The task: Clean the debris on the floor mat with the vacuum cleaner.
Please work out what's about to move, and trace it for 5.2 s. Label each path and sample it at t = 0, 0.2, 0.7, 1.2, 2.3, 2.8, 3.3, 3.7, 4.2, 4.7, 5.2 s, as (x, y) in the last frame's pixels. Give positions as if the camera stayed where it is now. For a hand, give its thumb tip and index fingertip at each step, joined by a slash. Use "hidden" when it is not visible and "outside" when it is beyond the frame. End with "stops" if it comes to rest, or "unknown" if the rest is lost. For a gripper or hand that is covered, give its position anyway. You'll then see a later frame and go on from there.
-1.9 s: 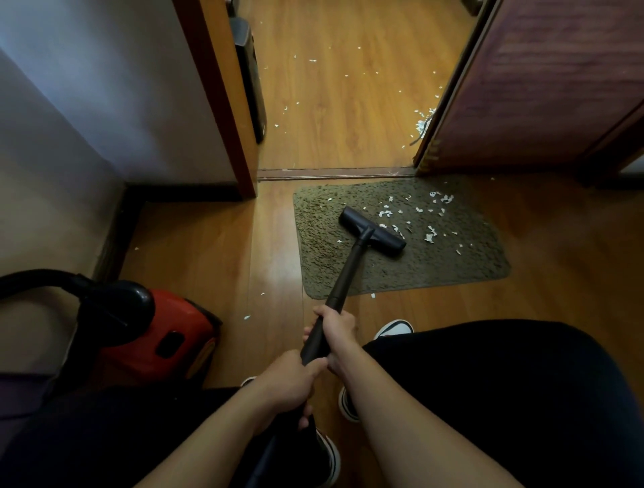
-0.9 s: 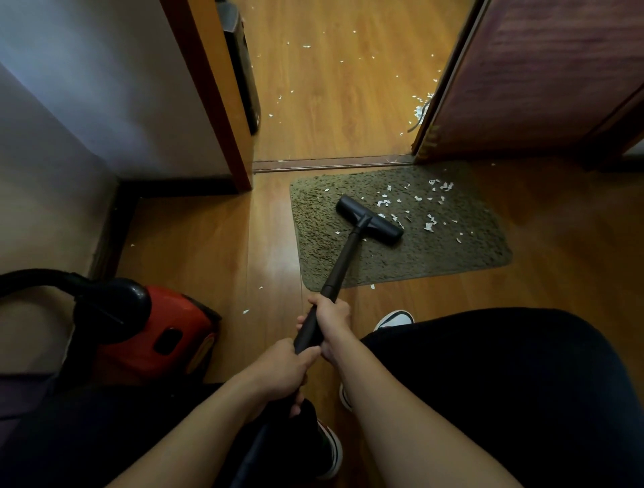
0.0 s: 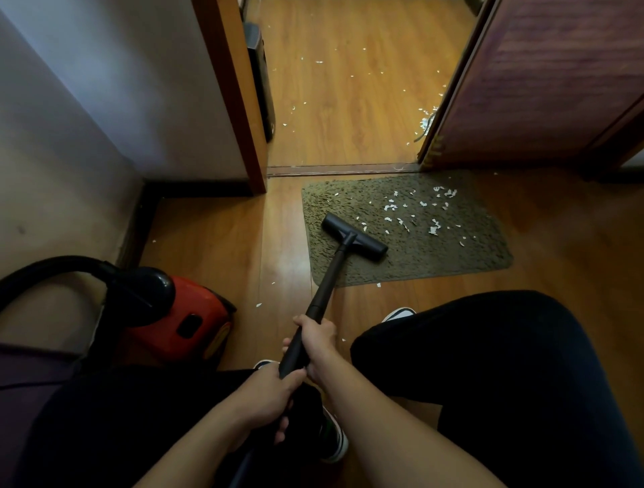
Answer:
black vacuum wand with floor nozzle: (318, 307) (328, 294) (345, 305) (311, 309) (307, 309) (341, 273) (334, 279) (303, 312) (315, 287) (307, 317) (337, 291)
left hand: (306, 369)/(304, 381) (319, 348)/(317, 360) (332, 364)/(326, 374) (299, 372)/(297, 383) (295, 372)/(292, 384) (334, 318)/(328, 332) (327, 325)/(323, 338) (289, 376)/(288, 385) (305, 338)/(305, 349) (293, 382)/(290, 391) (327, 343)/(323, 355)
right hand: (295, 320)/(303, 324) (307, 307)/(313, 310) (320, 319)/(326, 322) (287, 322)/(295, 326) (285, 324)/(291, 326) (322, 285)/(326, 288) (315, 290)/(321, 293) (281, 327)/(288, 329) (296, 301)/(300, 305) (282, 330)/(290, 334) (317, 303)/(322, 305)

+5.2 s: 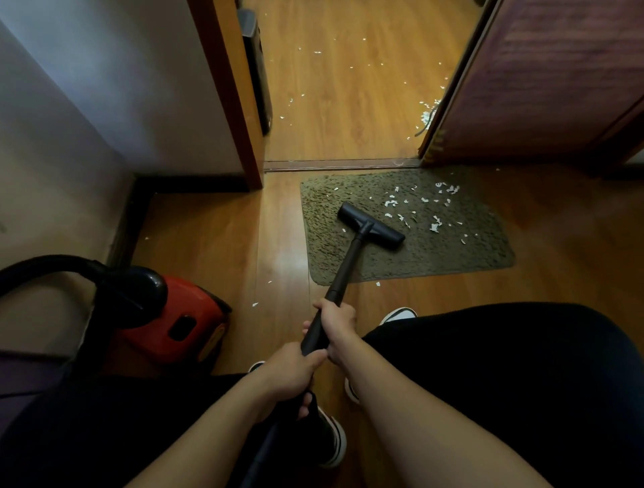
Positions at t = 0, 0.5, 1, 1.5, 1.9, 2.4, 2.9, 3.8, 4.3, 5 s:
black vacuum wand with floor nozzle: (336, 294) (336, 277) (356, 298) (428, 319) (429, 299) (426, 274) (437, 253) (400, 293) (425, 267) (442, 256)
left hand: (326, 350)/(321, 362) (325, 331)/(320, 342) (344, 357)/(336, 372) (421, 374)/(412, 388) (422, 346)/(419, 355) (417, 320)/(408, 329) (431, 287)/(425, 288) (392, 339)/(385, 335) (417, 304)/(415, 304) (436, 286)/(434, 285)
right hand: (315, 305)/(320, 308) (314, 291)/(320, 293) (328, 311)/(334, 314) (388, 326)/(393, 325) (390, 303)/(394, 306) (400, 284)/(403, 287) (413, 260)/(414, 263) (369, 307)/(373, 310) (399, 277)/(401, 281) (413, 255)/(414, 264)

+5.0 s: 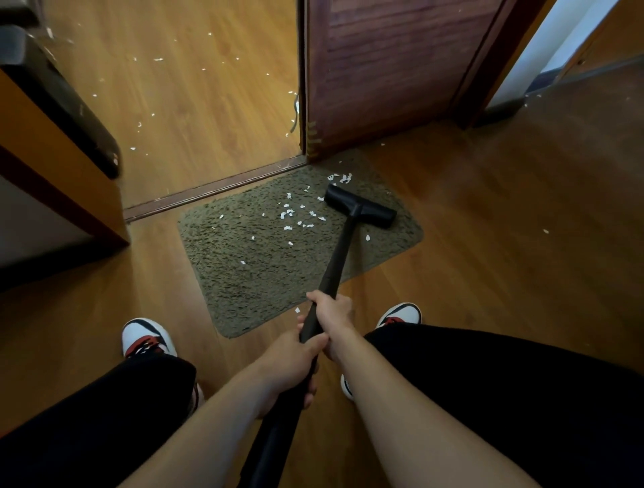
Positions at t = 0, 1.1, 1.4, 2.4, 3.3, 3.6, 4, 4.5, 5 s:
black vacuum wand with floor nozzle: (329, 287) (331, 333) (346, 295) (312, 374) (268, 381) (243, 358) (257, 301) (260, 318) (270, 325)
left hand: (325, 334)/(324, 334) (325, 402)/(321, 400) (343, 349)/(335, 349) (298, 470)/(290, 474) (255, 479)/(252, 487) (230, 446)/(230, 461) (252, 355)/(253, 363) (256, 384)/(256, 390) (267, 394)/(268, 403)
right hand: (300, 292)/(308, 298) (309, 344)/(314, 347) (323, 305)/(328, 311) (283, 385)/(294, 384) (242, 395)/(250, 393) (219, 379)/(232, 372) (238, 317)/(246, 320) (241, 335)/(249, 340) (251, 341)/(257, 345)

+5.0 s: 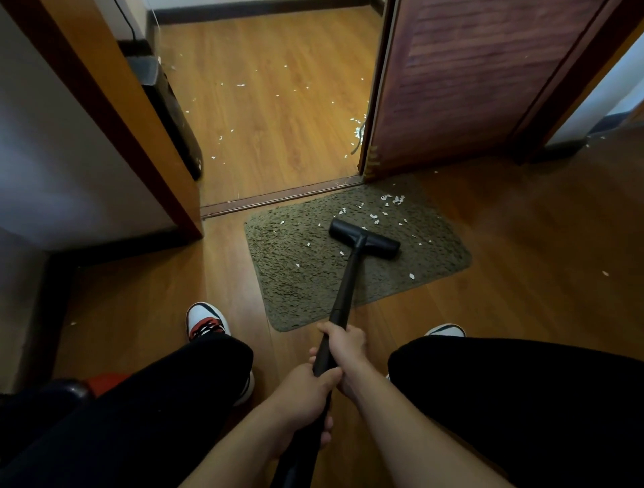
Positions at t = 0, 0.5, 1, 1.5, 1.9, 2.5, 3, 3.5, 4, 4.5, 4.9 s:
black vacuum wand with floor nozzle: (340, 313) (354, 261) (344, 275) (327, 306) (332, 285) (313, 351) (324, 318) (335, 284) (319, 318) (325, 291) (316, 333)
left hand: (339, 368)/(337, 377) (355, 298)/(354, 305) (346, 317)/(346, 326) (327, 356)/(326, 360) (335, 327)/(336, 331) (312, 418)/(307, 421) (324, 373)/(322, 374) (339, 324)/(339, 328) (320, 374)/(318, 378) (329, 335)/(329, 338) (315, 392)/(309, 393)
right hand: (318, 327)/(323, 332) (334, 274)/(339, 281) (324, 291)/(329, 293) (303, 320)/(310, 322) (313, 299)/(318, 304) (292, 363)/(297, 364) (304, 333)/(309, 337) (317, 296)/(323, 300) (297, 335)/(303, 337) (308, 305)/(314, 309) (293, 346)/(300, 349)

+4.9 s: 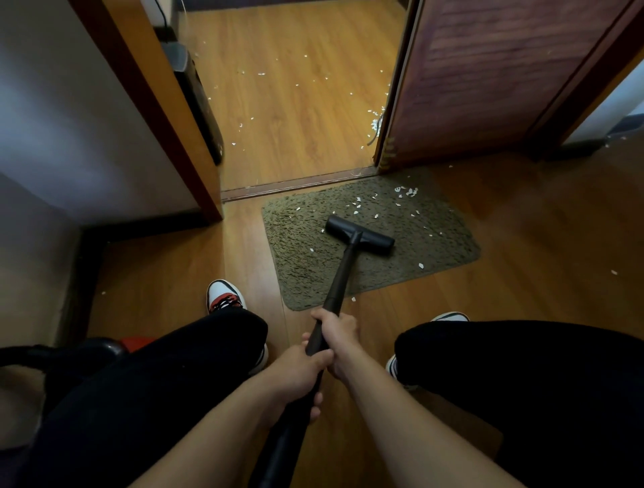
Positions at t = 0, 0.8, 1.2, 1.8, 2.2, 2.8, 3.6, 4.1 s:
black vacuum wand with floor nozzle: (333, 303) (342, 295) (317, 318) (283, 332) (295, 325) (343, 293) (349, 238) (321, 270)
left hand: (332, 351)/(327, 350) (341, 342)/(337, 342) (314, 372)/(313, 375) (275, 397)/(272, 402) (293, 384)/(289, 387) (341, 343)/(338, 348) (354, 269)/(352, 276) (321, 310)/(317, 310)
right hand: (310, 316)/(316, 319) (321, 309)/(325, 314) (292, 331)/(299, 333) (260, 350)/(266, 349) (275, 342)/(280, 344) (322, 308)/(326, 311) (333, 250)/(336, 255) (301, 286)/(306, 290)

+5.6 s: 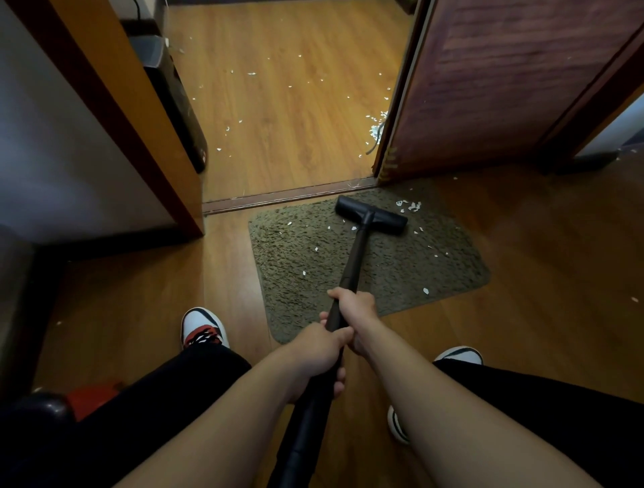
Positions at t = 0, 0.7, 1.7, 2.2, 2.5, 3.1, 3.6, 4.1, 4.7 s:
black vacuum wand with floor nozzle: (349, 283) (325, 313) (348, 285) (344, 293) (351, 281) (408, 259) (419, 244) (396, 274) (397, 274)
left hand: (352, 329)/(349, 336) (325, 372)/(323, 376) (352, 331)/(350, 339) (349, 342)/(346, 347) (356, 325)/(354, 334) (410, 296)/(404, 309) (423, 277)/(417, 289) (394, 318)/(389, 328) (396, 318)/(392, 325)
right hand: (328, 296)/(335, 302) (301, 326)/(306, 330) (328, 298)/(333, 302) (322, 306)/(328, 310) (331, 292)/(336, 299) (383, 270)/(387, 276) (393, 254)/(398, 258) (367, 285)/(369, 288) (368, 285)/(372, 290)

